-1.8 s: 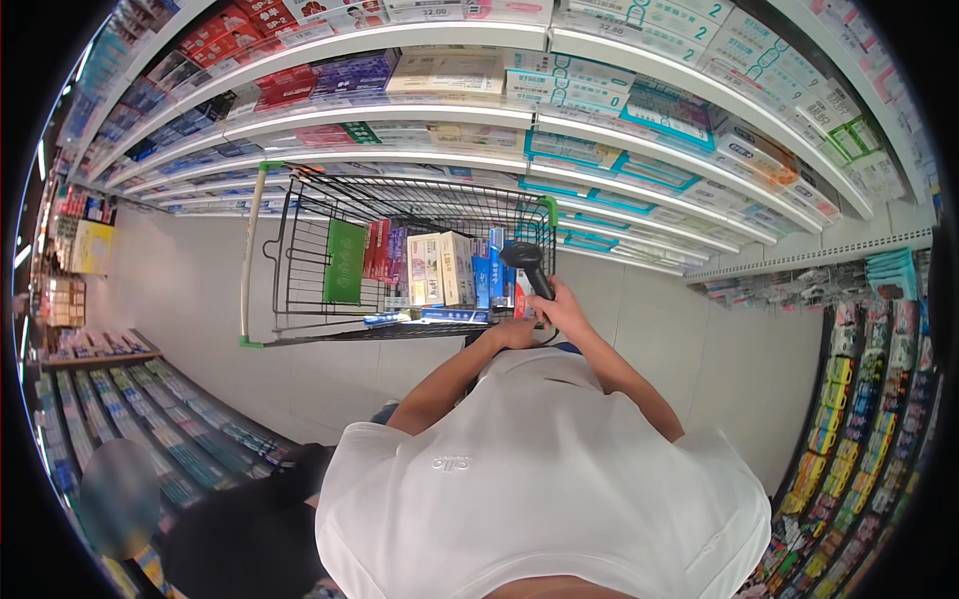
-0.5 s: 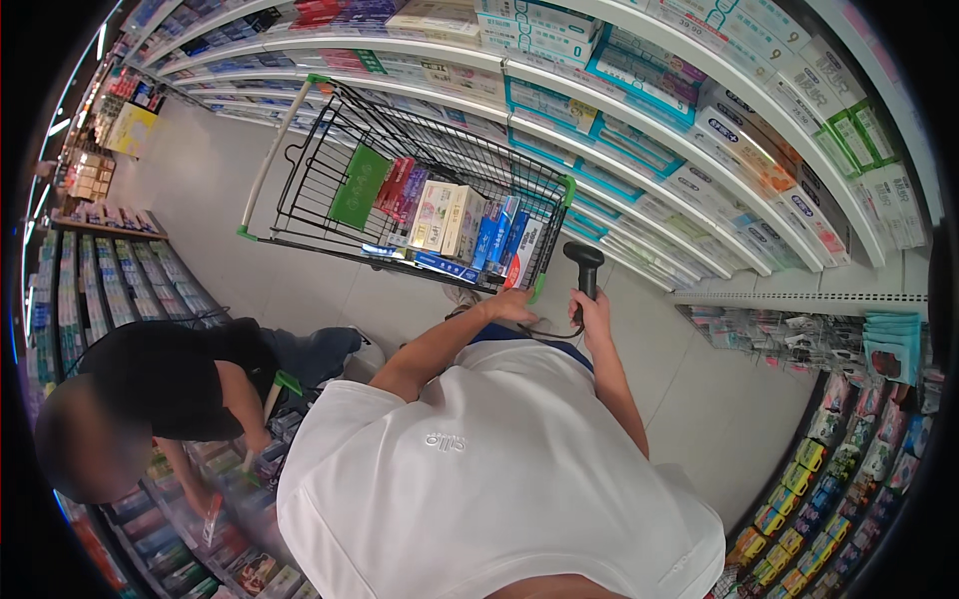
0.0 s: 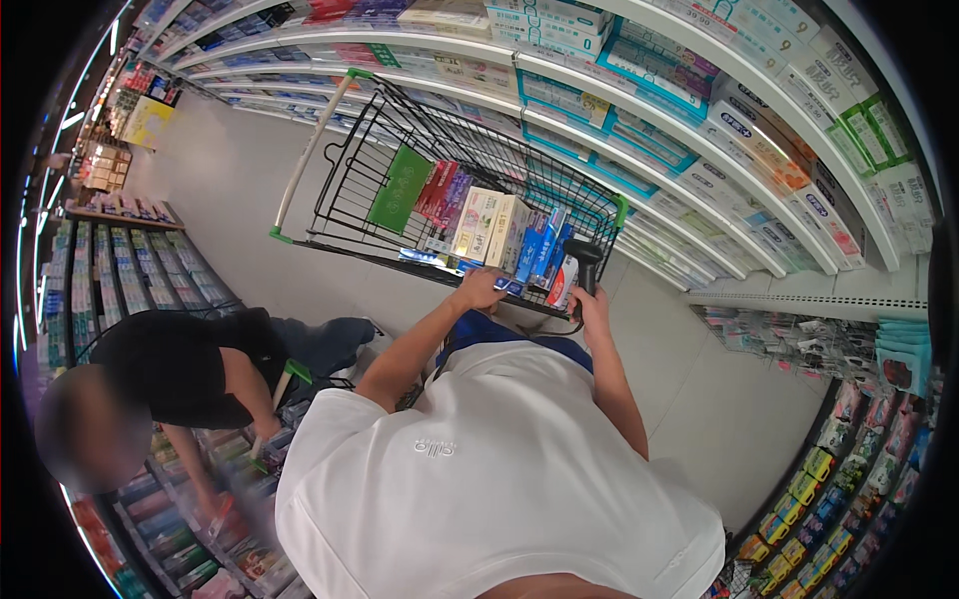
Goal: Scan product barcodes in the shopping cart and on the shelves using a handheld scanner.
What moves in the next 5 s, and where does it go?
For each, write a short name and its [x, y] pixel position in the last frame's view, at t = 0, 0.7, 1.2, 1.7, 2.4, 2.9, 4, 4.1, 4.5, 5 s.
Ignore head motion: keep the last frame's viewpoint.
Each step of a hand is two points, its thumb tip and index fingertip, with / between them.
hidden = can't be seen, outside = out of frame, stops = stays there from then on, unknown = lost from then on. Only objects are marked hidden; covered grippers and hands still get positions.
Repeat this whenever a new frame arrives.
black handheld barcode scanner: [586, 264] [588, 272] [582, 268] [559, 276] [552, 271] [549, 264] [519, 231] [512, 229] [494, 225] [490, 229]
wire shopping cart with green trim: [462, 204] [493, 214] stops
teal and white toothpaste box: [551, 10] [551, 10] [551, 10] [563, 14] [547, 9] [494, 143] [469, 206] [467, 207] [457, 205] [459, 198]
left hand: [505, 295]/[501, 277] [493, 79]/[494, 46] [526, 35]/[539, 1] [535, 27]/[535, 3] [530, 27]/[533, 0] [484, 157]/[491, 149] [453, 226]/[483, 211] [451, 226]/[482, 211] [448, 219]/[480, 209] [451, 196]/[478, 207]
right hand: [572, 286]/[576, 289] [572, 290]/[575, 294] [560, 285]/[567, 289] [537, 295]/[543, 299] [529, 288]/[538, 293] [525, 281]/[533, 286] [499, 260]/[512, 238] [495, 260]/[506, 238] [471, 270]/[490, 235] [458, 281]/[473, 241]

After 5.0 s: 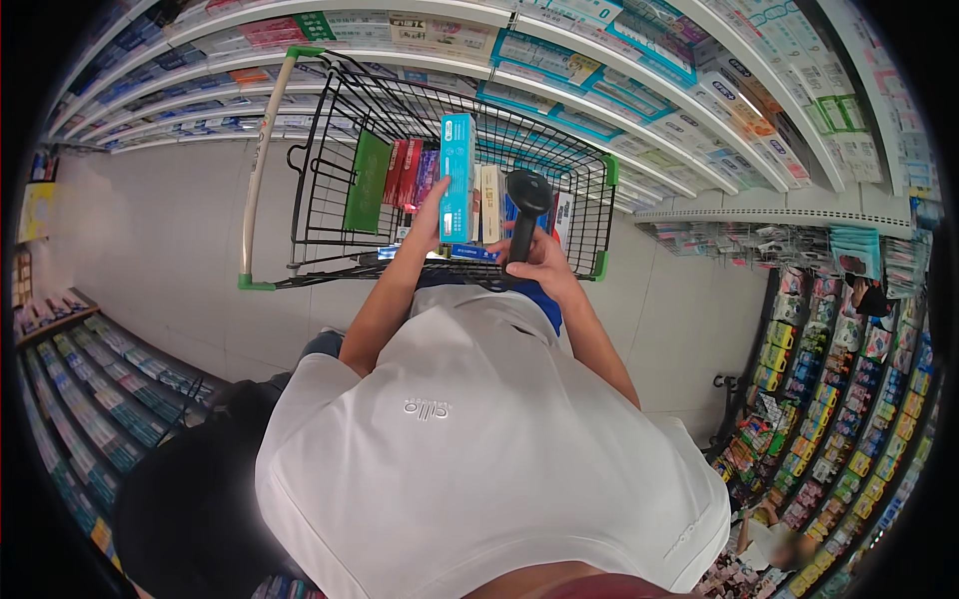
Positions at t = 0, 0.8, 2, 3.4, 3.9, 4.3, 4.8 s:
black handheld barcode scanner: [526, 210] [517, 212] [518, 208] [498, 222] stops
left hand: [446, 178]/[471, 184] [463, 188]/[467, 171] [454, 172]/[481, 169] [446, 196]/[454, 176] [447, 201]/[455, 180] stops
right hand: [508, 271]/[505, 225] [502, 272]/[498, 229] [503, 268]/[499, 227] [499, 284]/[493, 230] [498, 284]/[493, 230] [497, 285]/[493, 240] [496, 284]/[491, 241]

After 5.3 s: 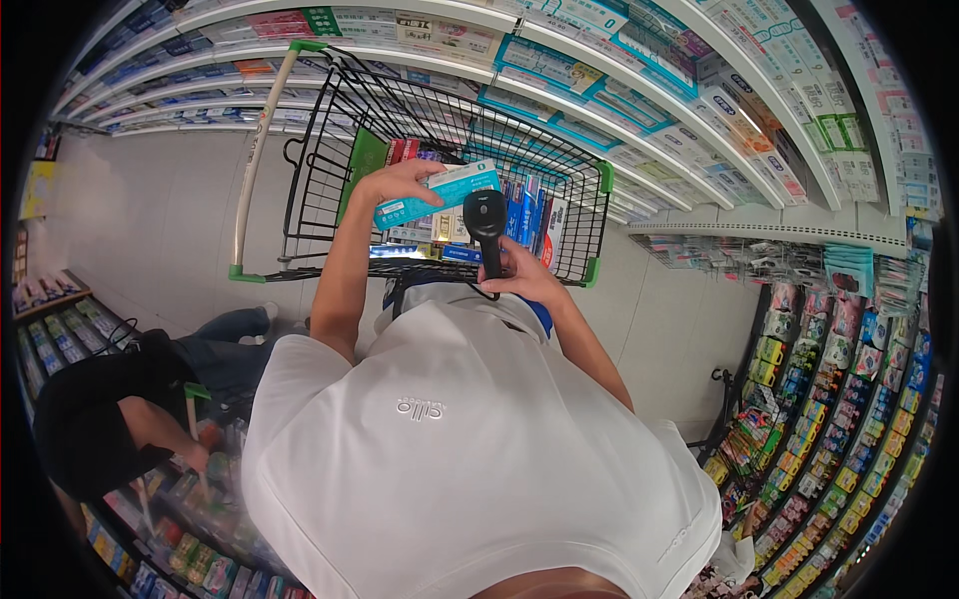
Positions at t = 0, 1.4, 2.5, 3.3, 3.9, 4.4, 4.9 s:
black handheld barcode scanner: [487, 228] [483, 231] [525, 228] [576, 299] [559, 283] [524, 223] [546, 212]
teal and white toothpaste box: [437, 193] [434, 195] [410, 197] [499, 222] [495, 211] stops
left hand: [439, 206]/[451, 184] [435, 208]/[449, 186] [417, 194]/[414, 197] [508, 227]/[485, 213] [490, 241]/[484, 233] [432, 215]/[432, 214] [444, 203]/[441, 199]
right hand: [484, 287]/[481, 249] [482, 290]/[479, 246] [504, 273]/[509, 251] [544, 327]/[554, 316] [532, 316]/[541, 304] [509, 266]/[516, 250] [541, 258]/[538, 238]

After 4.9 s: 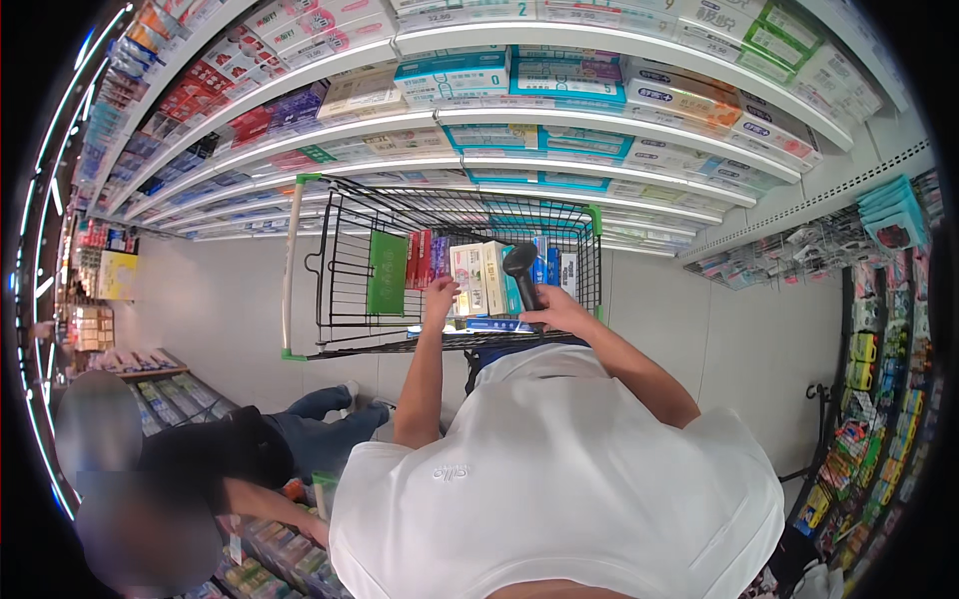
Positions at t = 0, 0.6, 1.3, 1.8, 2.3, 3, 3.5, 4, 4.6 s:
black handheld barcode scanner: [523, 273] [621, 270] [624, 269] [600, 285] [597, 288] [601, 287] [597, 284] [598, 280] [594, 271]
teal and white toothpaste box: hidden hidden hidden hidden hidden hidden [414, 71] [429, 70] [450, 71]
left hand: [453, 282]/[453, 278] [496, 146]/[476, 127] [420, 70]/[376, 76] [421, 66]/[413, 53] [426, 67]/[412, 53] [422, 68]/[413, 55] [421, 73]/[409, 60] [422, 83]/[405, 69] [436, 95]/[412, 78]
right hand: [522, 317]/[524, 298] [616, 310]/[611, 294] [612, 304]/[610, 291] [584, 319]/[587, 309] [581, 320]/[583, 311] [585, 319]/[586, 309] [582, 317]/[582, 309] [582, 313]/[583, 304] [580, 305]/[580, 295]

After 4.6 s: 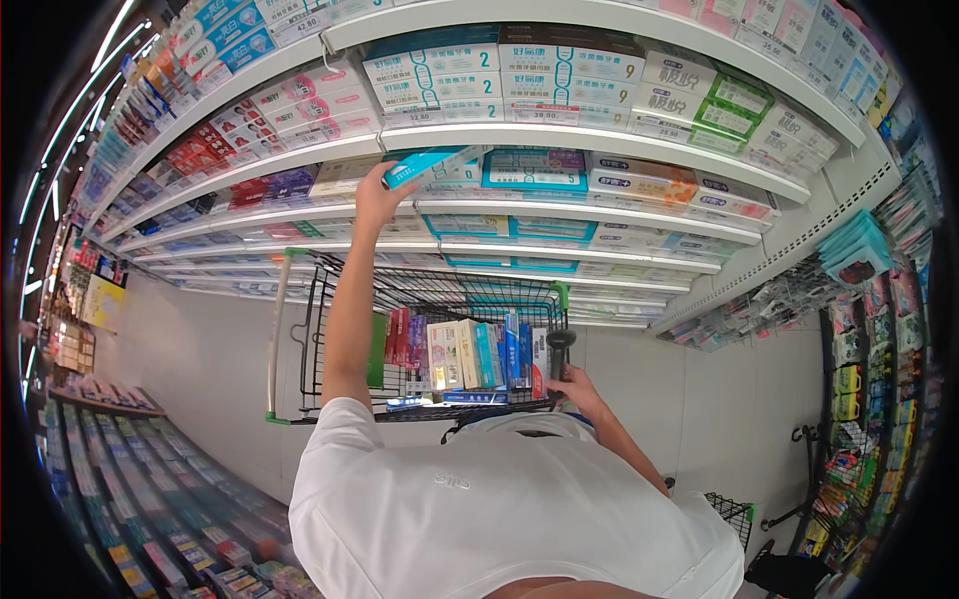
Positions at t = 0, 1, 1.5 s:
black handheld barcode scanner: [560, 350] [596, 279] [626, 297]
teal and white toothpaste box: [430, 163] [516, 329] [555, 345]
left hand: [416, 186]/[396, 168] [483, 355]/[472, 331] [522, 375]/[485, 346]
right hand: [547, 383]/[547, 373] [576, 313]/[576, 298] [606, 333]/[606, 317]

